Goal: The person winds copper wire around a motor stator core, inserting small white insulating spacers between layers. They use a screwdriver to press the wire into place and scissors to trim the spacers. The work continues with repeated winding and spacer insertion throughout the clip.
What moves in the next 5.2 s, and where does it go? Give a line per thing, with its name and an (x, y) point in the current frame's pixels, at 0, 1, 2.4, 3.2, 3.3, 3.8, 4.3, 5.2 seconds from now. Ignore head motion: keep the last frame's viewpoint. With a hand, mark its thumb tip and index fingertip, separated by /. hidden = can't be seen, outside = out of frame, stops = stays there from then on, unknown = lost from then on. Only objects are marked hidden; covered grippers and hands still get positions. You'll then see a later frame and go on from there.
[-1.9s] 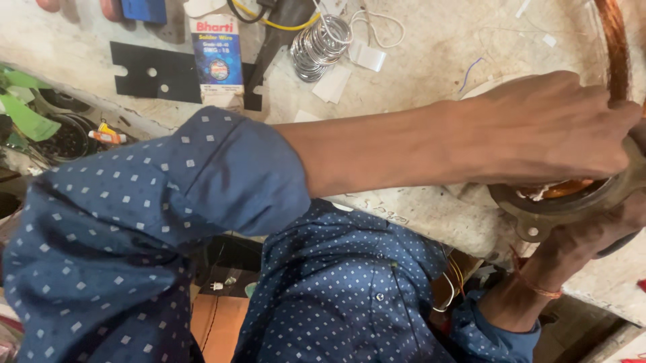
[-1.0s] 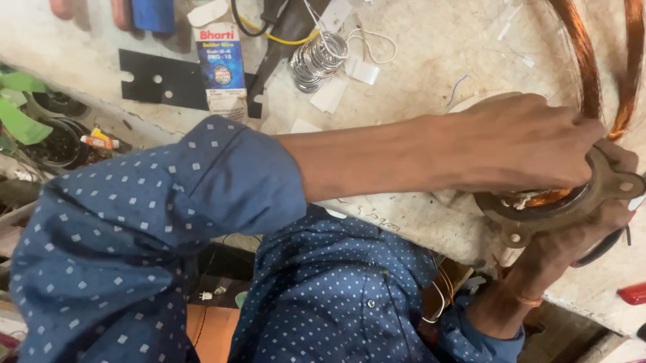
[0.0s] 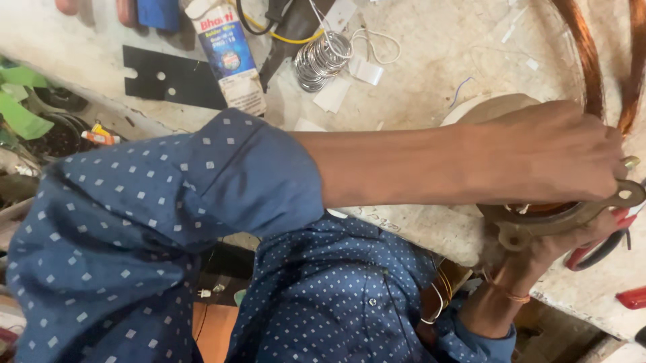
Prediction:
motor stator in metal housing with copper windings: (550, 187) (548, 193) (534, 190) (522, 188) (527, 187) (518, 190) stops
screwdriver with translucent green handle: (629, 162) (629, 162) (629, 162) (629, 162) (629, 162) (629, 162) outside (586, 229)
left hand: (575, 175)/(577, 163) (587, 179)/(586, 170) (502, 161)/(569, 115) (495, 160)/(565, 141) (495, 162)/(562, 145) (494, 158)/(556, 144) (493, 153)/(557, 142) (494, 155)/(560, 147)
right hand: (613, 216)/(594, 178) (604, 206)/(586, 173) (588, 195)/(586, 158) (525, 193)/(564, 168) (520, 201)/(564, 158) (578, 183)/(588, 176) (635, 203)/(642, 194) (545, 202)/(563, 193)

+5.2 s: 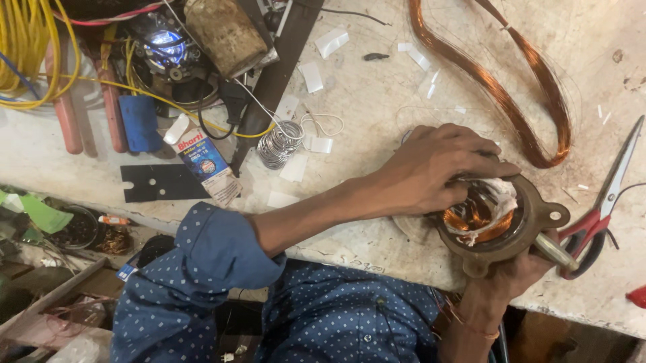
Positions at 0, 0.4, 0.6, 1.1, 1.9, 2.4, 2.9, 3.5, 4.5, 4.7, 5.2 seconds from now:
screwdriver with translucent green handle: (549, 248) (549, 247) (549, 248) (548, 248) (545, 250) (543, 249) (542, 250) (545, 243) (544, 244) (543, 249) (544, 261)
right hand: (516, 223)/(531, 211) (529, 225)/(541, 215) (540, 230)/(540, 214) (533, 228)/(537, 210) (520, 235)/(532, 216) (510, 227)/(522, 214) (517, 224)/(525, 210) (521, 219)/(520, 202) (521, 226)/(528, 212) (517, 231)/(527, 217) (512, 233)/(534, 242)

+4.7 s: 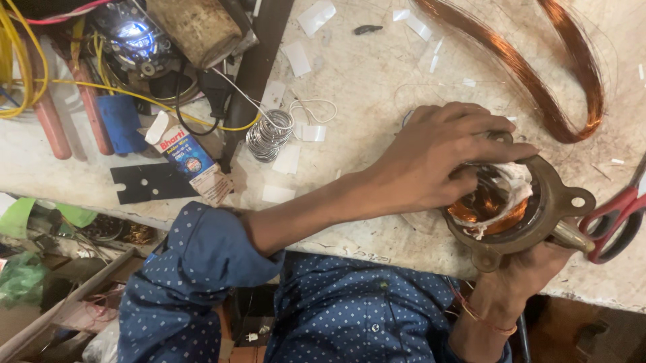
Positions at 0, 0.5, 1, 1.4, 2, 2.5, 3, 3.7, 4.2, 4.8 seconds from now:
screwdriver with translucent green handle: (566, 234) (569, 247) (579, 227) (573, 232) (568, 239) (582, 242) (570, 232) (555, 235) (568, 240) (567, 227)
right hand: (538, 213)/(550, 197) (532, 215)/(558, 224) (562, 212)/(561, 191) (546, 211)/(558, 190) (520, 218)/(576, 215) (546, 228)/(562, 213) (552, 218)/(552, 192) (531, 211)/(529, 192) (537, 220)/(543, 220) (536, 214)/(557, 202)

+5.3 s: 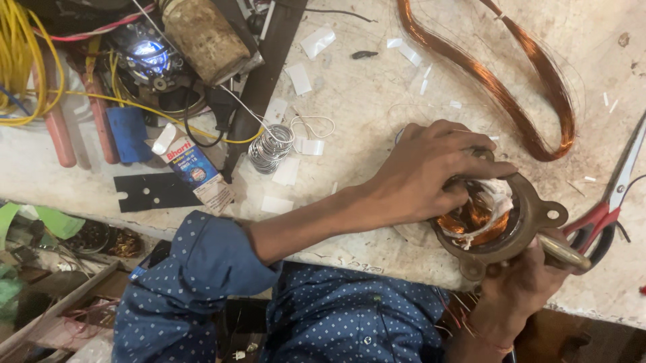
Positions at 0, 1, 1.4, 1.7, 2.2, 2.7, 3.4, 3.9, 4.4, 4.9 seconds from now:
screwdriver with translucent green handle: (555, 249) (554, 251) (550, 239) (551, 240) (551, 240) (550, 239) (550, 241) (543, 243) (552, 247) (547, 246)
right hand: (529, 233)/(535, 230) (529, 229)/(546, 227) (516, 225)/(528, 209) (523, 218)/(534, 208) (527, 218)/(540, 203) (516, 226)/(536, 211) (531, 227)/(539, 211) (515, 233)/(522, 215) (533, 237)/(550, 221) (520, 233)/(532, 216)

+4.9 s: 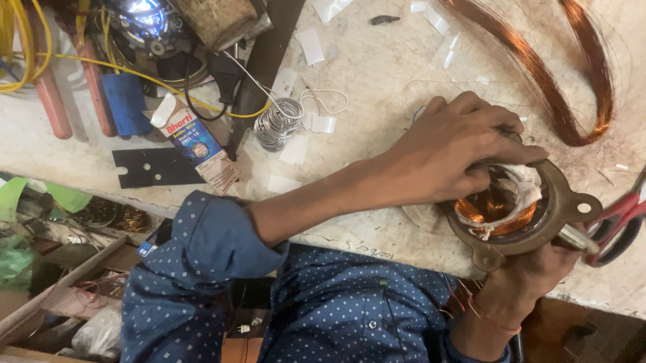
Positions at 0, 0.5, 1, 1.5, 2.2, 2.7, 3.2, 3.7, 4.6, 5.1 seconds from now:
screwdriver with translucent green handle: (573, 237) (621, 232) (544, 143) stops
left hand: (483, 181)/(536, 157) (479, 175)/(533, 156) (477, 178)/(532, 158) (470, 170)/(528, 160) (469, 166)/(530, 154) (477, 184)/(532, 158) (481, 179)/(538, 155) (476, 178)/(535, 157) (471, 174)/(533, 152) (470, 169)/(538, 158)
right hand: (539, 221)/(553, 204) (603, 222)/(612, 218) (516, 197)/(546, 181) (488, 238)/(517, 190) (492, 239)/(505, 205) (485, 230)/(509, 202) (487, 218)/(513, 202) (481, 221)/(512, 191) (485, 217)/(508, 194) (484, 218)/(508, 186)

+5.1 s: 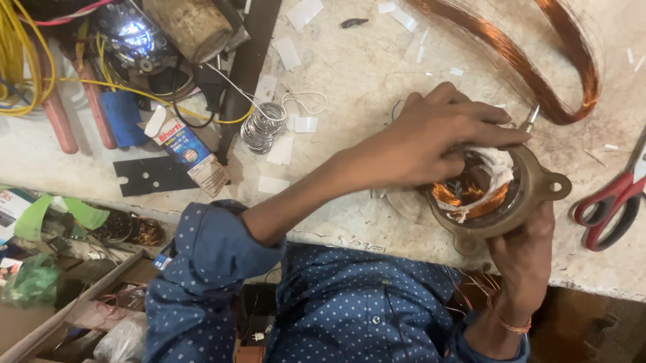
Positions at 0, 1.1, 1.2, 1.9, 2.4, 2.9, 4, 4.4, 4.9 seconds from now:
small white insulating spacer: (287, 52) (287, 52) (287, 52) (287, 52) (290, 27) (402, 132) (519, 212) (511, 191) hidden
left hand: (456, 157)/(521, 141) (335, 103)/(350, 77) (289, 106)/(294, 84) (300, 115)/(297, 91) (283, 58)/(283, 50) (399, 140)/(397, 127) (504, 215)/(523, 197) (500, 198)/(512, 176) (448, 159)/(464, 148)
right hand: (478, 205)/(497, 172) (510, 222)/(532, 190) (537, 196)/(558, 172) (540, 181)/(560, 166) (548, 187)/(562, 177) (572, 221)/(593, 212) (511, 195)/(525, 199) (511, 184)/(531, 177) (528, 179)/(547, 151)

